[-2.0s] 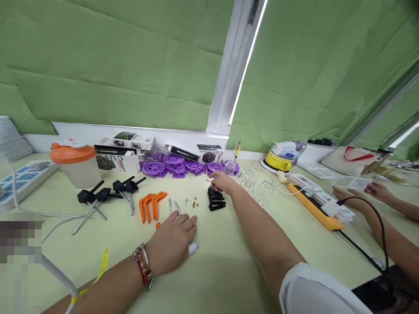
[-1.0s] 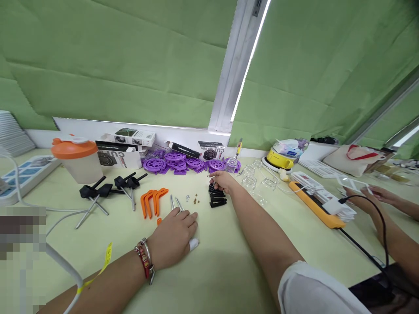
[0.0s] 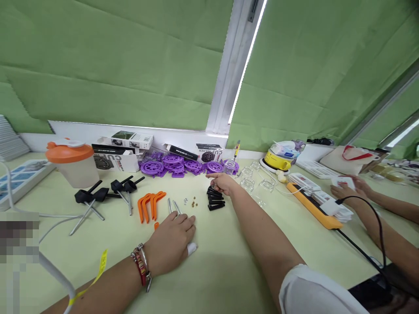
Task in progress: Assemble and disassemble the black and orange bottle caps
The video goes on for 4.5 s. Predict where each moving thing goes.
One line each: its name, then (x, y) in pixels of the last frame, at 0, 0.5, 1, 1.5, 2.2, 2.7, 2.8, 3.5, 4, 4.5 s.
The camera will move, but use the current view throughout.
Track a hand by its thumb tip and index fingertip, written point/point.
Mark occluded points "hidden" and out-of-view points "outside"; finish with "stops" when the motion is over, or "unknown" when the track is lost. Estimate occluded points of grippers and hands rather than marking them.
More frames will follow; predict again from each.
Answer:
right hand: (212, 183)/(206, 176) (211, 184)/(209, 180) (211, 184)/(210, 179) (212, 182)/(211, 177) (214, 183)/(213, 177) (213, 181)/(215, 177) (214, 180)/(215, 177) (222, 186)/(219, 183) (223, 189)/(219, 187) (219, 187)/(215, 186)

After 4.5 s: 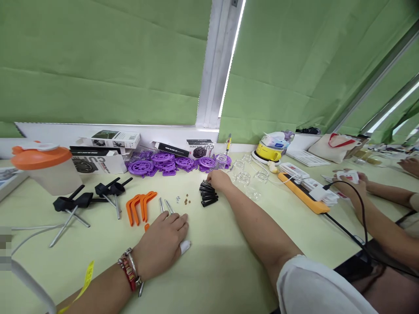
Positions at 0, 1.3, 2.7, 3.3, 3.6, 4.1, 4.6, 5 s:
right hand: (211, 182)/(208, 182) (208, 183)/(210, 185) (206, 178)/(203, 180) (197, 176)/(192, 177) (197, 175)/(192, 174) (198, 177)/(194, 178) (208, 181)/(205, 183) (209, 183)/(205, 185)

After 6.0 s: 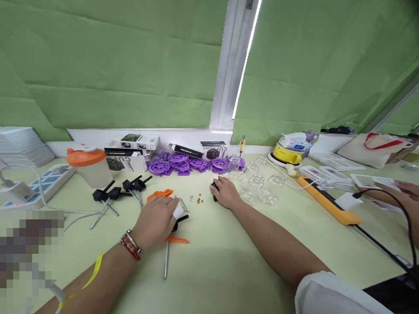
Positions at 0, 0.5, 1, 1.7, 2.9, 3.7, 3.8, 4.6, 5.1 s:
black cap block with metal rod: (175, 225) (185, 225) (192, 232) (188, 244) (176, 209) (190, 193) (189, 194) (126, 190) (130, 194)
orange L-shaped lever: (176, 240) (189, 243) (180, 258) (194, 238) (167, 225) (154, 202) (155, 204) (147, 203) (147, 203)
left hand: (174, 211)/(178, 207) (182, 231)/(171, 234) (203, 242)/(199, 238) (193, 255)/(190, 247) (181, 221)/(179, 213) (153, 199)/(150, 193) (161, 200)/(161, 194) (126, 203)/(128, 198) (171, 213)/(166, 190)
right hand: (212, 185)/(214, 179) (191, 219)/(191, 227) (192, 235)/(191, 212) (192, 231)/(197, 232) (182, 203)/(188, 214) (195, 192)/(198, 203) (195, 192)/(198, 204) (184, 210)/(188, 222) (207, 221)/(203, 204)

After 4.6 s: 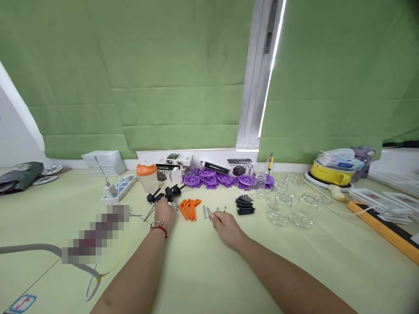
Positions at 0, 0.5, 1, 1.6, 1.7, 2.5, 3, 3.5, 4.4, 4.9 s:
bunch of orange levers: (191, 208) (191, 208) (198, 203) (198, 203) (198, 202) (199, 196) (193, 198) stops
left hand: (168, 205)/(169, 201) (201, 217)/(198, 196) (204, 218)/(208, 199) (202, 216)/(205, 200) (202, 215)/(205, 202) (200, 208)/(203, 198) (210, 218)/(212, 202) (218, 231)/(216, 210) (216, 223)/(215, 204) (214, 222)/(213, 202)
right hand: (211, 215)/(214, 227) (232, 230)/(228, 213) (242, 216)/(240, 201) (240, 211)/(239, 196) (240, 210)/(240, 196) (236, 206)/(238, 196) (236, 205)/(238, 194) (222, 218)/(220, 204) (219, 207)/(220, 197) (216, 215)/(214, 203)

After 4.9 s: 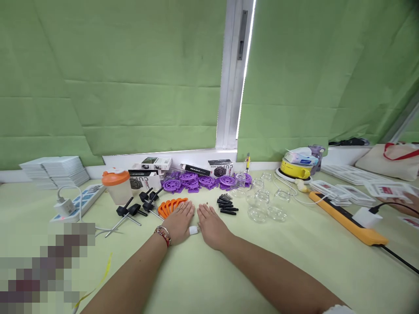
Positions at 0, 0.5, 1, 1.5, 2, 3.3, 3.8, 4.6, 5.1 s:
black cap block with metal rod: (148, 206) (148, 206) (148, 206) (149, 205) (151, 203) (144, 206) (175, 209) (185, 220) (185, 216)
left hand: (198, 229)/(196, 208) (200, 232)/(199, 214) (199, 232)/(197, 210) (162, 205)/(162, 195) (146, 209)/(151, 203) (134, 213)/(146, 204) (175, 208)/(178, 206) (193, 219)/(187, 222) (191, 214)/(190, 218)
right hand: (200, 221)/(197, 208) (195, 224)/(197, 211) (192, 220)/(195, 206) (193, 220)/(196, 205) (215, 207)/(208, 198) (211, 212)/(208, 216) (215, 199)/(212, 201) (210, 212)/(213, 215) (212, 209)/(214, 212)

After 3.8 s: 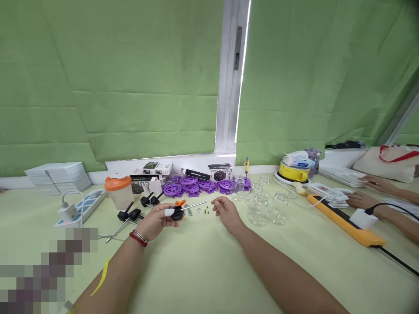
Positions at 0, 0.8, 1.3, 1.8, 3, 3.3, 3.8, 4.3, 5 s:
black cap block with metal rod: (177, 213) (187, 224) stops
left hand: (177, 211)/(179, 210) (194, 222)/(188, 226) (192, 217)/(191, 222) (193, 218)/(188, 225) stops
right hand: (215, 202)/(213, 205) (211, 215)/(213, 219) (213, 213)/(215, 215) (212, 216)/(214, 216) (212, 213)/(214, 218) (212, 213)/(214, 220) (211, 212)/(214, 221) (212, 210)/(214, 224) (212, 213)/(214, 219)

